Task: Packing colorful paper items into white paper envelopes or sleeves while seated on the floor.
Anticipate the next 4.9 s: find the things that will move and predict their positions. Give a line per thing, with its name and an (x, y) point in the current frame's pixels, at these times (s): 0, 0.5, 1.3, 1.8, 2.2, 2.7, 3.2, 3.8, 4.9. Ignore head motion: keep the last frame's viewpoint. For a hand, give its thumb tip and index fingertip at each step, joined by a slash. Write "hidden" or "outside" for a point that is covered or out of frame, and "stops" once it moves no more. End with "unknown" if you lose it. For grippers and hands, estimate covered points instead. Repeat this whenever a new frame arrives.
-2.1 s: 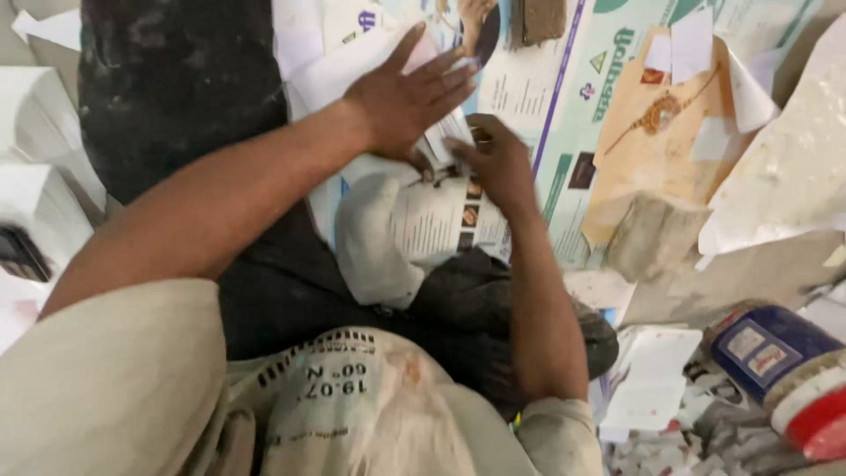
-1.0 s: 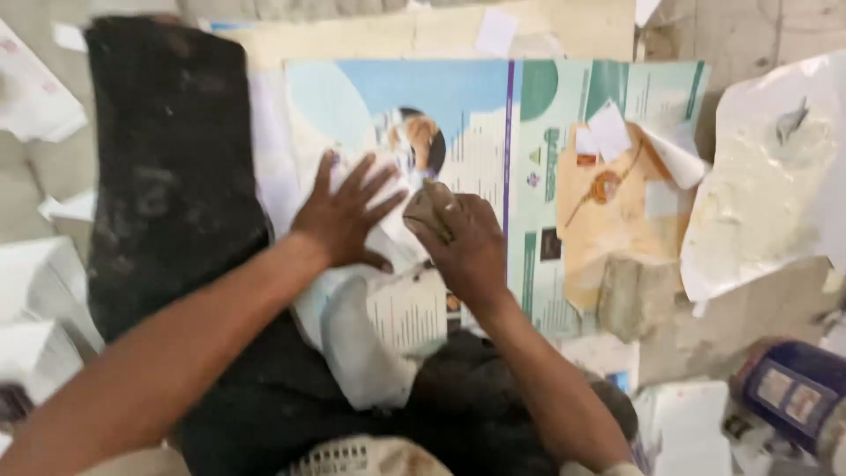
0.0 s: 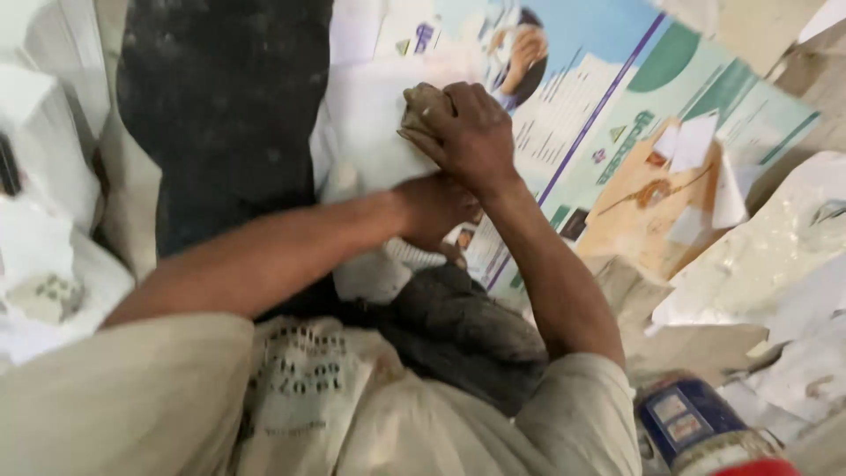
brown rectangular block: (428, 114) (457, 115) (427, 101) outside stops
stack of white envelope blanks: (383, 132) (394, 157) (396, 175) (461, 109) (415, 174) (536, 192) (522, 209) (528, 178) (562, 197)
left hand: (466, 270)/(488, 200) (470, 272)/(492, 211) (453, 297)/(473, 246) (510, 158)/(535, 124) (505, 225)/(491, 193) (483, 204)/(485, 164) (490, 212)/(504, 181) (497, 212)/(495, 187) (528, 222)/(563, 237)
right hand: (413, 174)/(426, 133) (436, 109)/(456, 78) (418, 103)/(429, 75) (505, 168)/(513, 156) (450, 241)/(469, 222) (514, 243)/(539, 227) (521, 232)/(552, 217) (527, 230)/(523, 223) (568, 249)/(559, 251)

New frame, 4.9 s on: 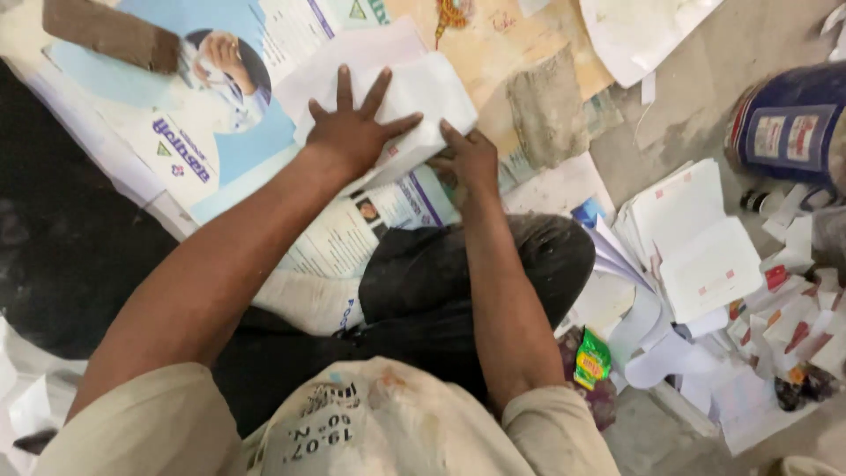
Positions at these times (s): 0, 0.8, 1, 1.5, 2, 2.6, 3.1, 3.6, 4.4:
grey-beige glue pad: (549, 110) (549, 110) (549, 110) (549, 110) (554, 95) outside (455, 99) (513, 96) (495, 87)
stack of white envelope blanks: (377, 99) (377, 112) (370, 106) (369, 106) (381, 96) (354, 99) (346, 99) (365, 100) (361, 101)
left hand: (377, 146)/(421, 124) (386, 153)/(395, 130) (387, 176)/(390, 141) (297, 166)/(265, 105) (393, 160)/(397, 106) (377, 160)/(379, 106) (393, 168)/(384, 103) (393, 173)/(366, 72) (393, 168)/(364, 72)
right hand: (438, 127)/(441, 135) (448, 124)/(453, 132) (444, 139)/(459, 133) (397, 199)/(361, 159) (535, 101)/(575, 52) outside (467, 117)/(454, 83) (499, 98)/(495, 64) (498, 105)/(491, 69)

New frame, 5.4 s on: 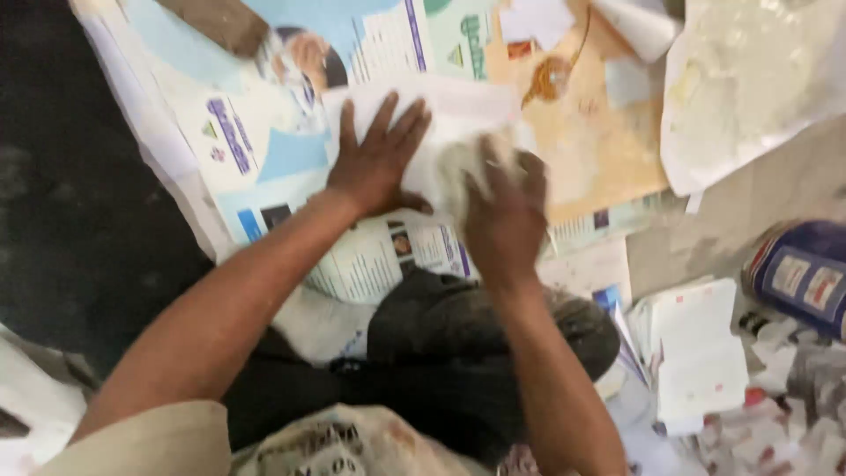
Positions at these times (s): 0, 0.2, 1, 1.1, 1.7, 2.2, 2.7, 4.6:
grey-beige glue pad: (473, 172) (544, 144) (537, 170) (584, 157) (617, 156) stops
stack of white envelope blanks: (423, 139) (440, 128) (449, 148) (449, 127) (448, 141) (465, 147) (474, 156) hidden
left hand: (422, 209)/(423, 105) (425, 200)/(422, 96) (423, 206)/(414, 101) (426, 202)/(417, 95) (428, 197)/(414, 90) (431, 217)/(443, 132) (444, 219)/(433, 109) outside
right hand: (481, 175)/(490, 137) (539, 155)/(547, 124) (530, 181)/(535, 150) (578, 164)/(588, 132) (507, 238)/(503, 242) (492, 201)/(495, 187) (464, 190)/(469, 169) unknown

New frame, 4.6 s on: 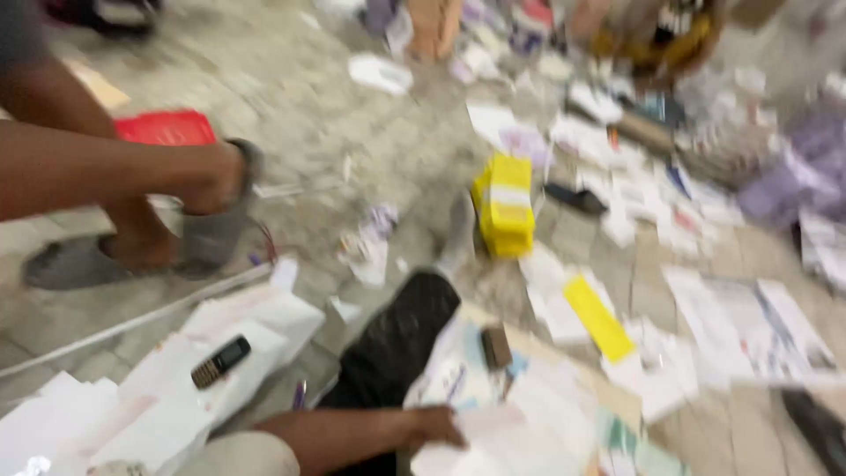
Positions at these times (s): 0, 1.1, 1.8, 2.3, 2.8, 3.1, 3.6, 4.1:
bunch of white envelope blanks with colorful printed side: (476, 443) (461, 424) (471, 425) (468, 432) (467, 432) (469, 429) (470, 426) (474, 422)
left hand: (475, 266)/(482, 258) (472, 408)/(468, 408) (471, 411)/(469, 408) (472, 409)/(471, 408) (469, 408)/(468, 407) (470, 406)/(468, 406) (470, 408)/(470, 405) (472, 403)/(473, 398)

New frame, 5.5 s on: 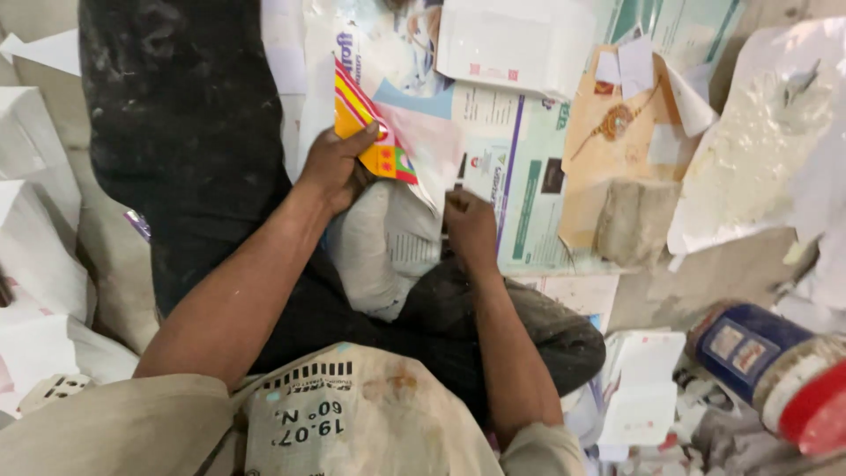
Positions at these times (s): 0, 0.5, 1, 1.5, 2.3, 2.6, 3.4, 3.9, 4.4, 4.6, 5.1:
bunch of white envelope blanks with colorful printed side: (394, 140) (405, 138) (402, 130) (403, 143) (399, 139) (407, 139) (408, 136) (409, 129) (406, 130) (408, 130) (410, 124)
left hand: (384, 122)/(390, 114) (391, 124)/(396, 119) (384, 118)/(393, 110) (383, 119)/(392, 113) (381, 116)/(390, 112) (382, 114)/(393, 114) (376, 107)/(392, 116) (373, 107)/(390, 117) (373, 107)/(392, 120) (370, 101)/(394, 117) (368, 99)/(391, 117)
right hand: (458, 193)/(461, 200) (470, 186)/(459, 189) (454, 184)/(449, 189) (453, 190)/(452, 172) (450, 211)/(451, 194) (448, 211)/(450, 186) (447, 192)/(452, 174) (436, 204)/(439, 193) (445, 204)/(445, 180) (444, 189)/(448, 167) (432, 205)/(434, 193)

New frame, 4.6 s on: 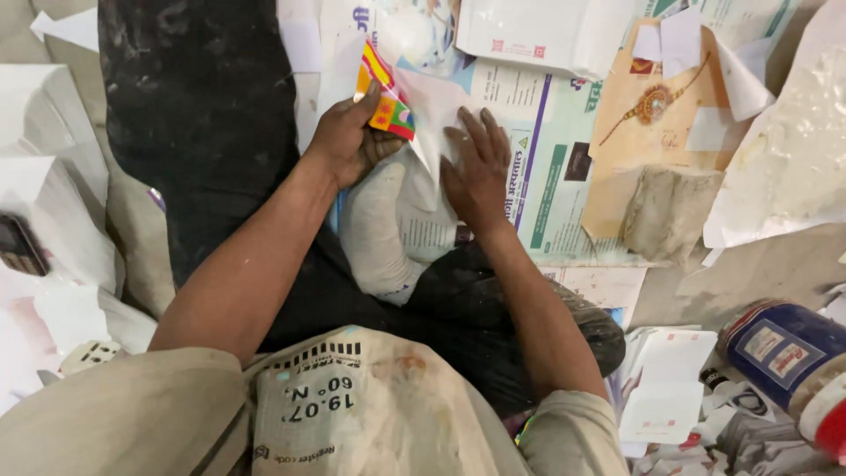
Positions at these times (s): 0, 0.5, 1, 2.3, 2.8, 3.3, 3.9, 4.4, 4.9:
left hand: (372, 83)/(398, 99) (371, 81)/(395, 99) (371, 79)/(400, 99) (383, 71)/(396, 80) (377, 63)/(390, 73) (373, 63)/(392, 78) (376, 60)/(394, 76) (372, 70)/(387, 82) (375, 68)/(388, 79)
right hand: (451, 173)/(455, 151) (439, 191)/(441, 178) (442, 188)/(444, 171) (450, 163)/(446, 150) (432, 190)/(433, 177) (430, 183)/(432, 157) (429, 175)/(434, 153) (424, 198)/(425, 171) (432, 135)/(443, 128)

